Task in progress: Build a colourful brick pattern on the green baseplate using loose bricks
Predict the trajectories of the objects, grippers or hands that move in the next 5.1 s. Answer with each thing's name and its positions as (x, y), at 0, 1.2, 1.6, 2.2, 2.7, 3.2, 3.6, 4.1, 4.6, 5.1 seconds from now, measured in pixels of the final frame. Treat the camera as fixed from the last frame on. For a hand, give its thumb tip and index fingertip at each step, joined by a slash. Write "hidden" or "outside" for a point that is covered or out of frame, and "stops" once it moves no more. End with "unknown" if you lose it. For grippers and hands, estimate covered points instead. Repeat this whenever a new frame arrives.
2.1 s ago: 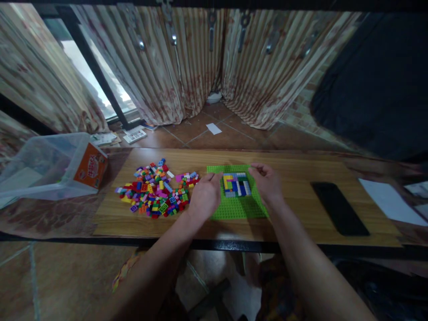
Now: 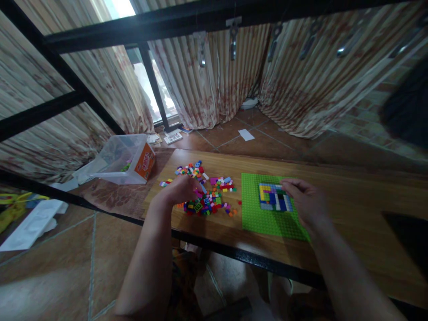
left hand: (194, 197)/(200, 195) (262, 201)/(265, 203) (262, 201)/(264, 202) (261, 200)/(264, 202) (259, 198)/(262, 202) (247, 184)/(251, 188) (197, 174)/(198, 174) (189, 190)/(187, 189) (193, 183)/(199, 180) (196, 184)/(202, 184)
right hand: (282, 184)/(281, 182) (285, 183)/(283, 182) (282, 186)/(281, 182) (269, 198)/(275, 184) (269, 198)/(273, 184) (288, 185)/(287, 180) (288, 187)/(286, 182) (283, 187)/(281, 184) stops

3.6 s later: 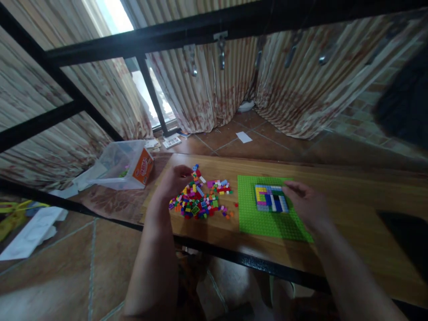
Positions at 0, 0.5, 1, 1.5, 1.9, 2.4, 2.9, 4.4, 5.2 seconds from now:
left hand: (194, 178)/(195, 178) (187, 194)/(184, 193) (190, 187)/(196, 183) (193, 188)/(199, 187) (166, 183)/(171, 180) (168, 190)/(170, 184) (177, 190)/(178, 187) (180, 180)/(184, 177) (159, 180)/(162, 175)
right hand: (283, 188)/(281, 184) (278, 188)/(276, 185) (279, 188)/(276, 186) (279, 189)/(277, 187) (279, 190)/(277, 188) (276, 190)/(276, 190) (275, 190)/(275, 191) stops

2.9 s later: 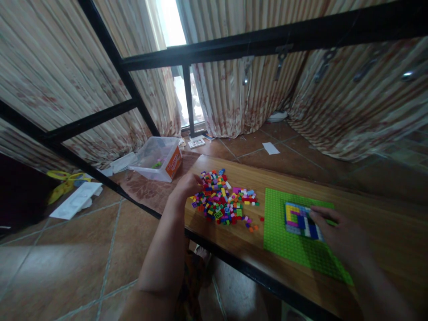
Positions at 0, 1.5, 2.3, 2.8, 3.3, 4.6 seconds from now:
left hand: (202, 190)/(203, 187) (207, 180)/(210, 178) (186, 176)/(189, 172) (188, 182)/(187, 188) (195, 178)/(196, 183) (218, 187)/(216, 187)

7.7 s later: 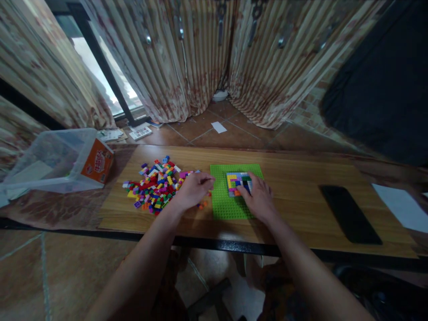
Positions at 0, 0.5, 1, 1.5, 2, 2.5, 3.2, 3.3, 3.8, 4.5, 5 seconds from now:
light purple brick: hidden hidden hidden hidden hidden hidden hidden hidden (135, 199) (211, 190) (229, 190)
left hand: (214, 183)/(216, 187) (184, 174)/(187, 177) (174, 177)/(179, 181) (164, 191)/(171, 188) (151, 192)/(157, 191) (153, 184)/(162, 180) (139, 212)/(133, 209) (139, 211)/(134, 208) (140, 205)/(134, 206) (216, 192)/(218, 192) (231, 194)/(229, 191)
right hand: (239, 185)/(247, 173) (249, 173)/(253, 166) (242, 178)/(245, 171) (241, 181)/(243, 175) (239, 183)/(241, 176) (238, 183)/(241, 177) (238, 182)/(239, 176) (240, 181)/(239, 176) (244, 179)/(242, 174) (252, 176)/(249, 170) (255, 175)/(252, 170)

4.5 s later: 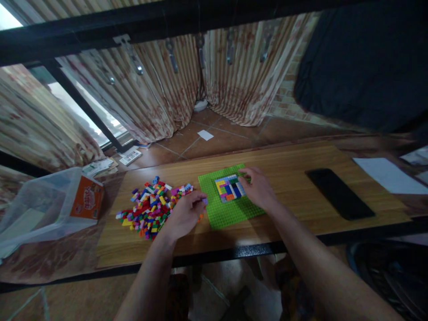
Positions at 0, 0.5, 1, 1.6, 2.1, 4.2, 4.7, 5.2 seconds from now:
green baseplate: (230, 194) (230, 194) (230, 194) (230, 194) (230, 194) (237, 185) (230, 195) (232, 198)
light purple brick: (204, 202) (220, 198) (222, 198) (225, 199) (223, 197) (219, 188) stops
left hand: (208, 203)/(211, 202) (223, 201)/(222, 198) stops
right hand: (241, 178)/(237, 172) (243, 176)/(240, 172) (242, 178)/(239, 175) (239, 181)/(236, 179) (238, 182)/(235, 178) (228, 181)/(244, 172) (239, 180)/(242, 186) (235, 181)/(231, 181)

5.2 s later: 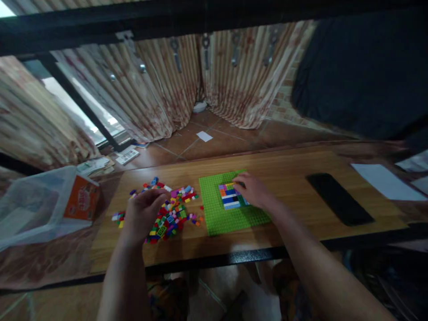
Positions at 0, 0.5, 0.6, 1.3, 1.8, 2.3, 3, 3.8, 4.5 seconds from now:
green baseplate: (232, 202) (230, 206) (230, 207) (227, 208) stops
light blue brick: hidden hidden hidden (185, 185) (214, 191) (218, 192) stops
left hand: (166, 194)/(168, 194) (171, 206)/(182, 203) (172, 205)/(183, 200) (183, 186)/(184, 186) (212, 190)/(218, 191) (216, 189)/(216, 201) (214, 193)/(217, 201) (212, 193)/(218, 197) (213, 193)/(218, 197)
right hand: (234, 184)/(231, 184) (232, 190)/(229, 191) (231, 191)/(229, 192) (234, 187)/(232, 186) (227, 188)/(222, 185) (220, 194)/(217, 193) stops

